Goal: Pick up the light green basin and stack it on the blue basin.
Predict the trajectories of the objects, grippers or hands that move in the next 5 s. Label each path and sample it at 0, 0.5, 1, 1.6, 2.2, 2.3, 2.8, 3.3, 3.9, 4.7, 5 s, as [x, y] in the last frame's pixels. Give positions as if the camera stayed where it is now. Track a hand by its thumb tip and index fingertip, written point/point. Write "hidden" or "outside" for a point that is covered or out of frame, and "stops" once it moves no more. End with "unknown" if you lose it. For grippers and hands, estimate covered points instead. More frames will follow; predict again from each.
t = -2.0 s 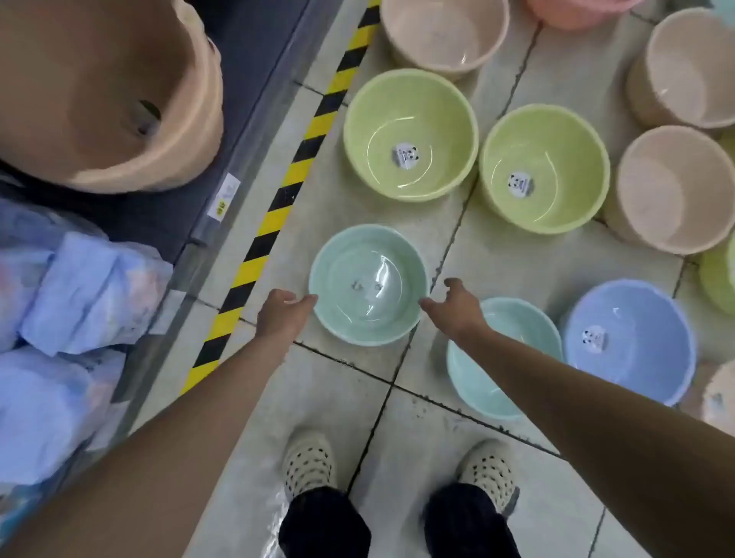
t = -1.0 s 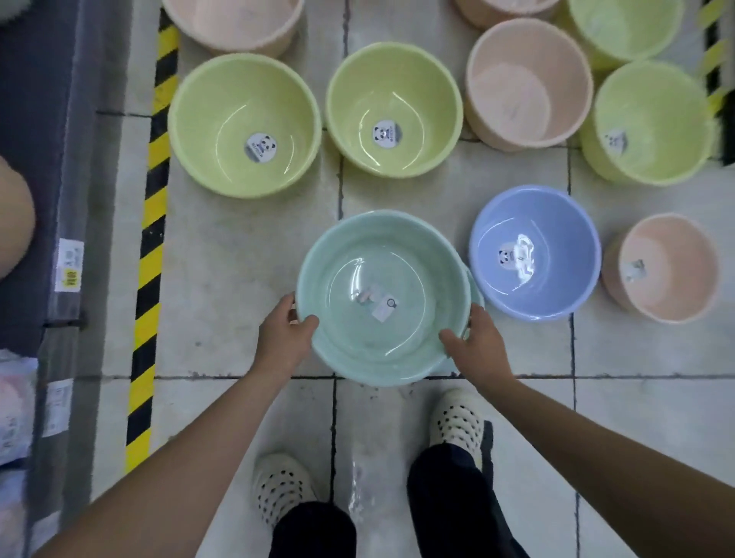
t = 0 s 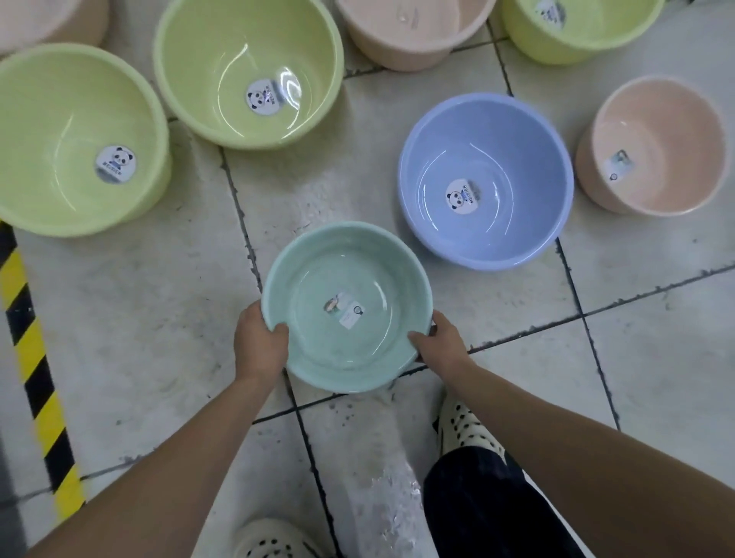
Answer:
mint green basin with sticker: [347, 306] [511, 204] outside outside [717, 120] [701, 132] [662, 154] [683, 53] [510, 165] [488, 183] [486, 185]
left hand: [280, 326]/[284, 310] [387, 206]/[370, 159] outside outside [658, 82]/[650, 69] [645, 96]/[641, 83] [611, 119]/[605, 109] [609, 33]/[597, 13] [438, 165]/[422, 156] [425, 190]/[404, 163] [423, 175]/[407, 169]
right hand: [411, 335]/[416, 316] [642, 254]/[653, 228] outside outside outside outside [712, 194]/[717, 187] outside [593, 171]/[589, 153] [554, 194]/[568, 153] [547, 181]/[556, 181]

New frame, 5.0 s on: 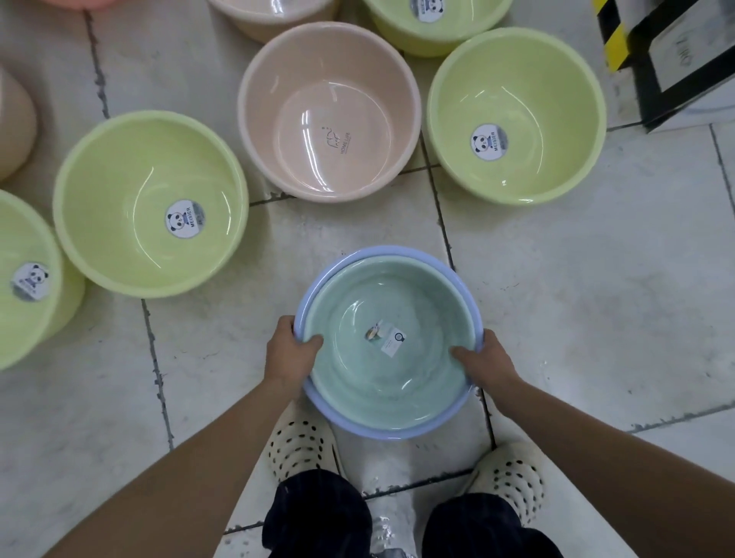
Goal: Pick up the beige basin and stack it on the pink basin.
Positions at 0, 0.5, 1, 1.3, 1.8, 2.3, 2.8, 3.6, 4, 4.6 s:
mint green basin with sticker: [389, 343] [297, 293] outside outside [75, 176] [137, 200] [153, 213] outside outside outside
periwinkle blue basin: [388, 342] [293, 297] outside outside [66, 175] [130, 200] [148, 214] outside outside outside
left hand: [318, 336]/[305, 325] [183, 319]/[158, 295] outside outside outside [88, 260]/[68, 257] [107, 263]/[99, 275] outside outside outside
right hand: [452, 348]/[468, 339] [399, 274]/[420, 253] [88, 115]/[147, 74] [46, 93]/[104, 66] [134, 99]/[150, 84] [186, 146]/[193, 129] [193, 155]/[194, 134] outside outside [11, 230]/[24, 207]

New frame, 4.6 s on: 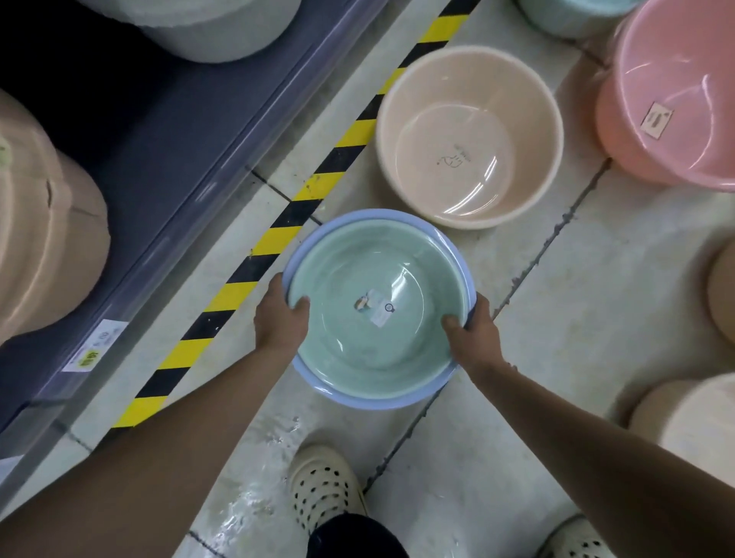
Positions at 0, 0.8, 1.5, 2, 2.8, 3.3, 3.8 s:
mint green basin with sticker: [378, 308] outside outside outside outside outside outside
periwinkle blue basin: [379, 309] outside outside outside outside outside outside
left hand: [305, 298]/[289, 280] [709, 290]/[713, 274] outside outside outside outside outside
right hand: [451, 320]/[464, 299] outside outside outside outside outside outside

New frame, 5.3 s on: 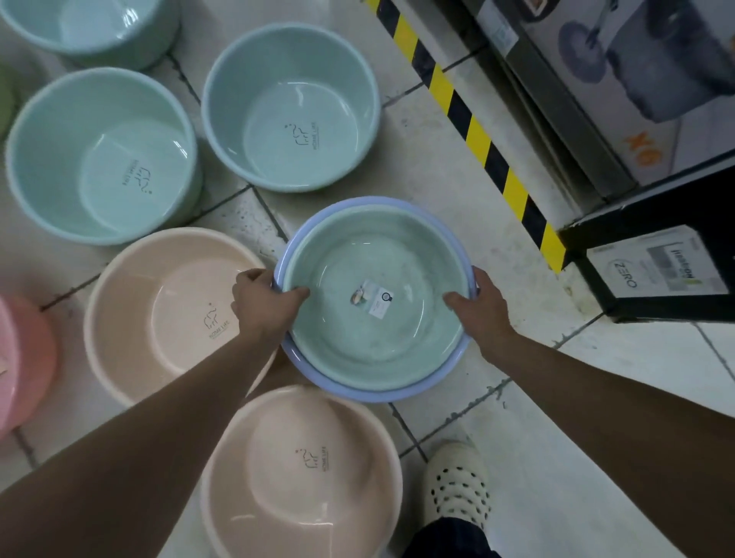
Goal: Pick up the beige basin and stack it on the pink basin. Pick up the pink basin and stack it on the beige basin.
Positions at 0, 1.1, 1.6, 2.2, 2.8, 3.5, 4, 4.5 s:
mint green basin with sticker: [377, 297] [489, 315] [497, 313] stops
periwinkle blue basin: [376, 299] [482, 316] [492, 313] stops
beige elephant basin: [302, 477] [302, 477] [302, 477] [302, 477] [316, 486] [108, 463] [183, 330] [202, 324]
left hand: [306, 287]/[290, 287] [428, 299]/[409, 286] [327, 353]/[328, 343] [224, 528]/[188, 520] [221, 540]/[224, 520] outside [60, 398]/[59, 374] [102, 377]/[90, 354]
right hand: [447, 293]/[454, 274] [562, 320]/[579, 300] [482, 395]/[487, 352] [365, 460]/[390, 412] [380, 457]/[386, 424] [222, 415]/[240, 356] [250, 292]/[263, 266] [262, 287]/[271, 267]

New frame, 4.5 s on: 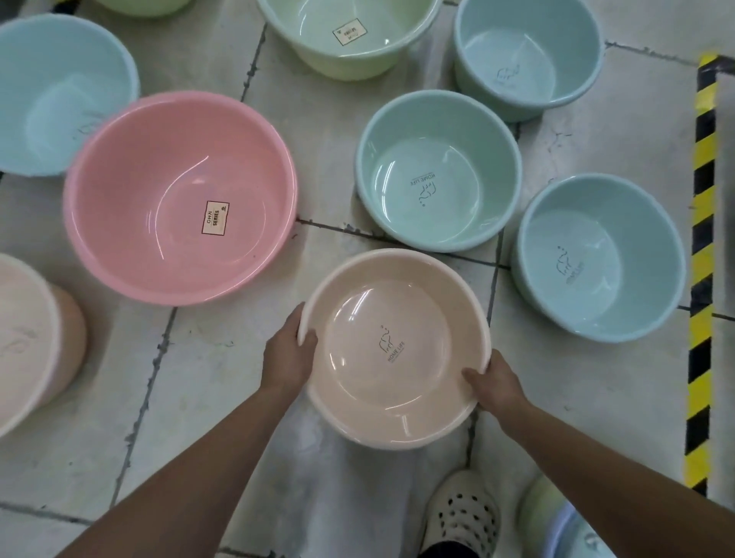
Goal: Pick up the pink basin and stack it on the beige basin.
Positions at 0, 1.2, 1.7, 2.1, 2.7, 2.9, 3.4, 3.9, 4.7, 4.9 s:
beige elephant basin: [394, 347] outside outside outside outside outside outside outside [71, 100] [73, 102]
left hand: [311, 331]/[314, 303] outside outside outside outside outside outside outside outside outside
right hand: [468, 369]/[478, 353] outside outside [8, 298]/[26, 274] [8, 286]/[29, 268] outside outside outside [117, 80]/[140, 85] [117, 79]/[141, 82]

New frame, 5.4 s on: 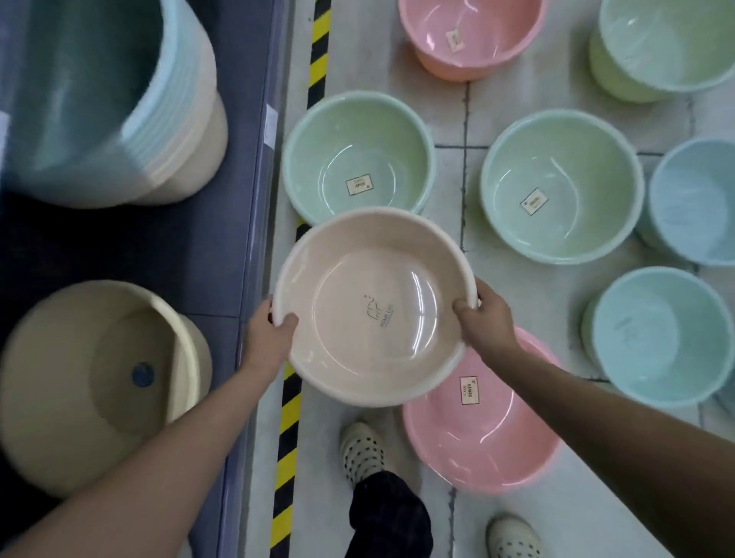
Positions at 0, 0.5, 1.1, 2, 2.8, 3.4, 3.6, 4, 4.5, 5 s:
beige elephant basin: [374, 306] [710, 320] outside [675, 352] outside outside outside outside outside outside
left hand: [293, 316]/[291, 302] [585, 275]/[582, 268] [692, 296]/[675, 292] [632, 311]/[627, 311] outside outside outside outside outside outside
right hand: [461, 303]/[455, 281] outside outside [728, 398]/[725, 386] outside outside outside outside outside outside

